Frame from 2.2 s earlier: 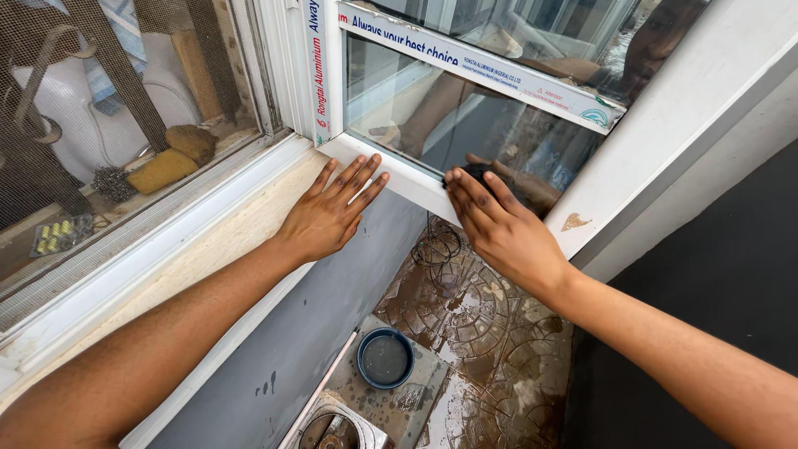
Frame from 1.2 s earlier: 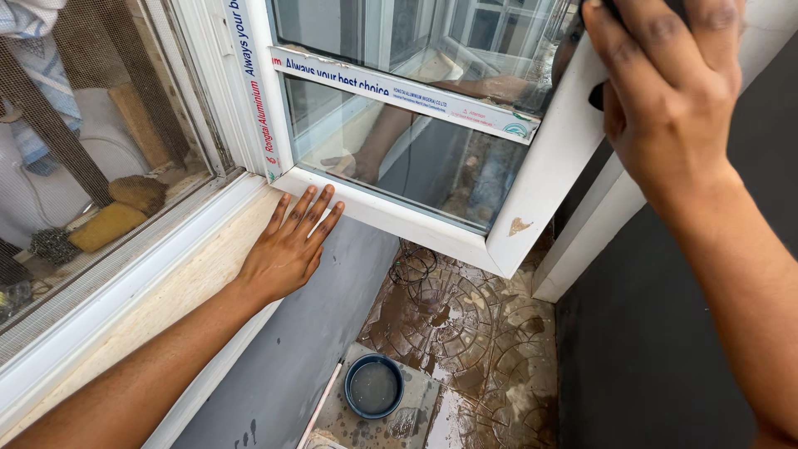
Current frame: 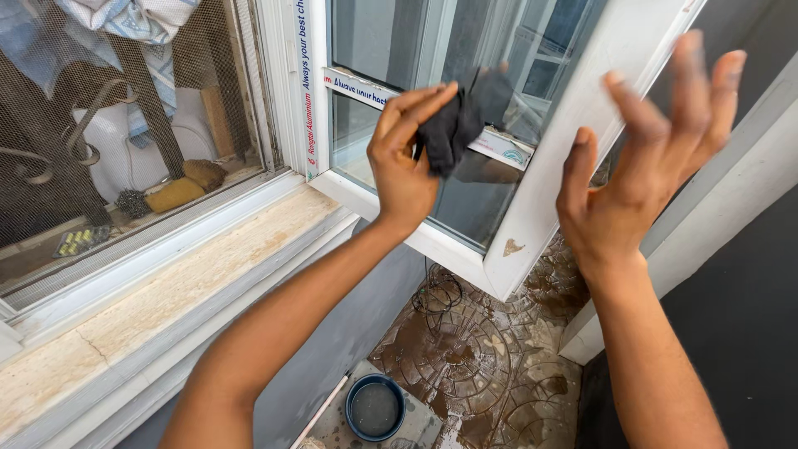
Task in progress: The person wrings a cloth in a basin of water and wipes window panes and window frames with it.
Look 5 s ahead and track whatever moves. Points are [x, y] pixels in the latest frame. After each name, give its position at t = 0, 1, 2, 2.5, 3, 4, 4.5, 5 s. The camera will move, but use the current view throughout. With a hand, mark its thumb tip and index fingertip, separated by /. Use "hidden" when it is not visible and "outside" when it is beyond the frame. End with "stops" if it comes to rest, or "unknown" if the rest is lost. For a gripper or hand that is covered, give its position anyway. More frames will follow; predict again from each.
black cloth: [449, 127] [503, 51] [540, 129] [520, 92] outside outside [421, 35] outside
white-framed glass window sash: [436, 82] [437, 97] [423, 101] [436, 105] [446, 104] [434, 95] [455, 96] [443, 100]
left hand: [453, 139]/[449, 91] [501, 79]/[543, 21] [562, 179]/[572, 159] [542, 151]/[558, 121] [425, 18]/outside outside [449, 72]/[444, 11] outside
right hand: [579, 130]/[580, 108] [576, 114]/[647, 72] [674, 153]/[659, 93] [589, 135]/[664, 61] [576, 127]/[667, 65] [574, 131]/[654, 72] [575, 129]/[662, 72] [582, 130]/[651, 78]

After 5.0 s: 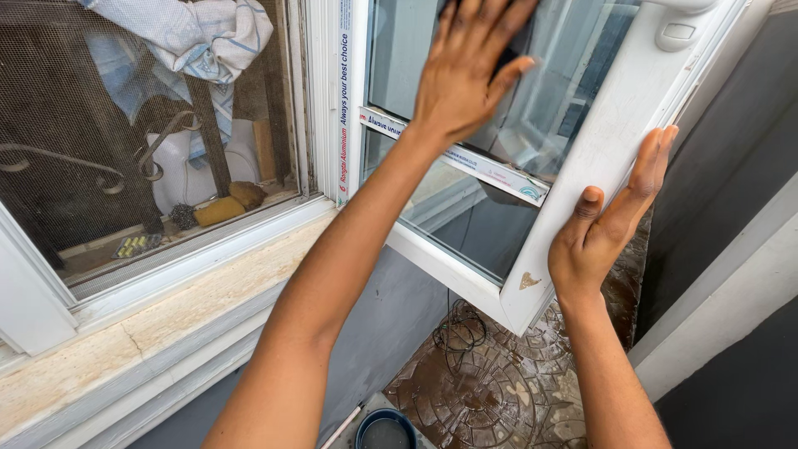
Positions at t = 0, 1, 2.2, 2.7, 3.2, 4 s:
black cloth: [484, 37] [526, 23] hidden hidden [568, 31] outside
white-framed glass window sash: [468, 150] [472, 139] [491, 242] [512, 237] [468, 166] [487, 158]
left hand: [532, 64]/outside [591, 67]/outside unknown
right hand: [591, 185]/[656, 144] [601, 185]/[663, 137] [552, 229]/[599, 218] [569, 247]/[582, 247] [552, 241]/[610, 212] [563, 234]/[623, 211]

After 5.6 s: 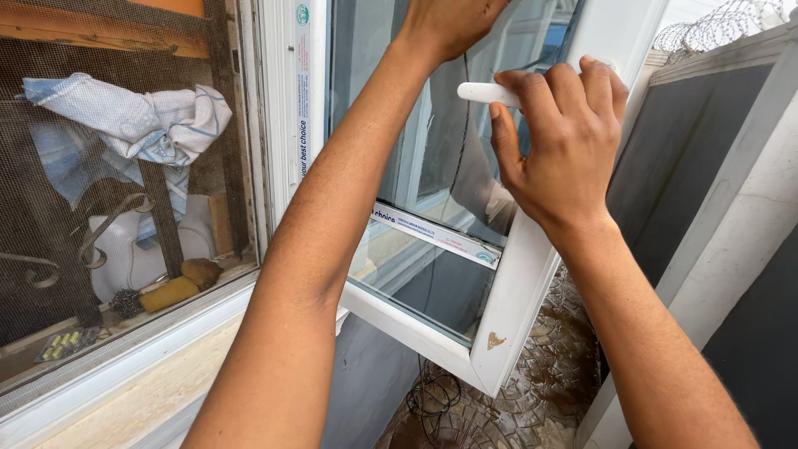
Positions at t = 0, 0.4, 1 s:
right hand: [502, 105]/[509, 89] [499, 109]/[517, 92] [524, 129]/[534, 102]

